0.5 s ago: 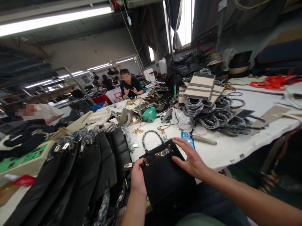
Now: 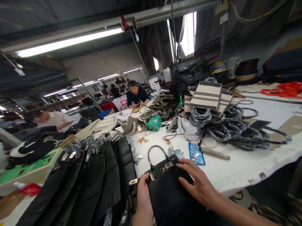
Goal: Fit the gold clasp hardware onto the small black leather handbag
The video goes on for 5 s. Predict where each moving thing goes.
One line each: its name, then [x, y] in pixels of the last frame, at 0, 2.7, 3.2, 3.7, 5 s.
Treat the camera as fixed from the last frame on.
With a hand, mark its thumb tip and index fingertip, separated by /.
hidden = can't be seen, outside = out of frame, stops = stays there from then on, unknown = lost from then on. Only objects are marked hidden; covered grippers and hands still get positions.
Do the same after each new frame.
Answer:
small black leather handbag: [111, 176] [111, 176] [111, 176] [101, 195] [117, 199]
left hand: [153, 174]/[159, 169] [103, 181]/[105, 178] [91, 176]/[79, 185] [92, 174]/[85, 180] [83, 192]/[78, 179]

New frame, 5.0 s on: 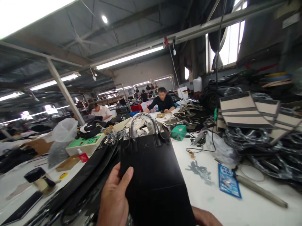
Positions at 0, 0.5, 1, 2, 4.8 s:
small black leather handbag: [153, 182] [181, 200] [204, 214] [199, 207] [199, 195]
gold twist-lock clasp: hidden hidden hidden [194, 153] [174, 185]

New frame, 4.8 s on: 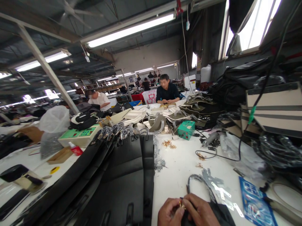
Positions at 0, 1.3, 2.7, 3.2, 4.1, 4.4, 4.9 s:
small black leather handbag: [212, 217] outside outside outside outside outside outside
gold twist-lock clasp: [181, 204] [214, 195] [213, 212] [212, 213] [209, 215] stops
left hand: [183, 208]/[185, 204] [193, 225]/[184, 200] [194, 210]/[201, 212] [190, 208]/[198, 209] [191, 210]/[198, 211] [192, 210]/[199, 212] [194, 210]/[201, 212]
right hand: [182, 200]/[185, 211] [221, 196]/[216, 196] [216, 213]/[207, 207] [212, 215]/[209, 220] [216, 219]/[216, 223] [216, 222]/[215, 223] [211, 218]/[211, 221]

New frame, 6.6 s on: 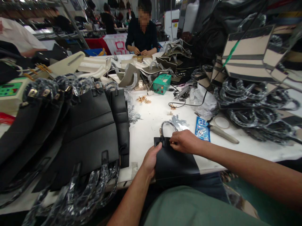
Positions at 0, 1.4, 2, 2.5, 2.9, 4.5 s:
small black leather handbag: [175, 162] [170, 156] [171, 158] [176, 163] [175, 159] [177, 156]
left hand: [163, 145]/[168, 146] [157, 145]/[165, 143] [158, 145]/[166, 144] [165, 150]/[166, 146] [165, 150]/[166, 148] [156, 152]/[158, 150]
right hand: [174, 146]/[175, 148] [174, 147]/[172, 149] [173, 146]/[172, 147] [163, 147]/[158, 136] [161, 149]/[162, 148] [165, 163]/[159, 158]

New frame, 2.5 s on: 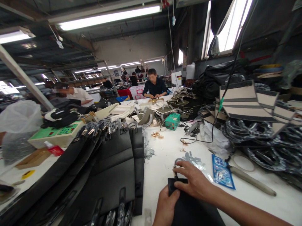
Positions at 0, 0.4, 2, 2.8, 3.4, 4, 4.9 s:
small black leather handbag: [194, 208] [193, 203] [195, 200] [188, 198] [187, 193] [193, 212] [187, 215]
gold twist-lock clasp: hidden hidden [191, 186] [184, 183] [186, 184] [185, 184] hidden
small gold strap loop: hidden hidden hidden hidden [165, 137] [174, 157] [175, 184]
left hand: [181, 189]/[182, 186] [181, 189]/[182, 188] [172, 190]/[174, 190] [166, 180]/[172, 185] [167, 180]/[169, 183] [168, 180]/[174, 180] [166, 183]/[172, 181]
right hand: [178, 185]/[173, 172] [177, 187]/[178, 186] [183, 207]/[175, 198] [166, 141]/[165, 138] [163, 138]/[165, 138] [175, 161]/[174, 158] [177, 188]/[175, 185]

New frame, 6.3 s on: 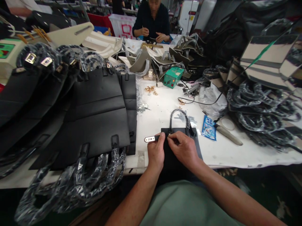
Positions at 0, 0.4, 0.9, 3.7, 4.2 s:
small black leather handbag: [177, 159] [176, 159] [177, 160] hidden [187, 162]
right hand: [170, 138]/[169, 140] [169, 138]/[168, 135] [169, 136]/[169, 132] unknown

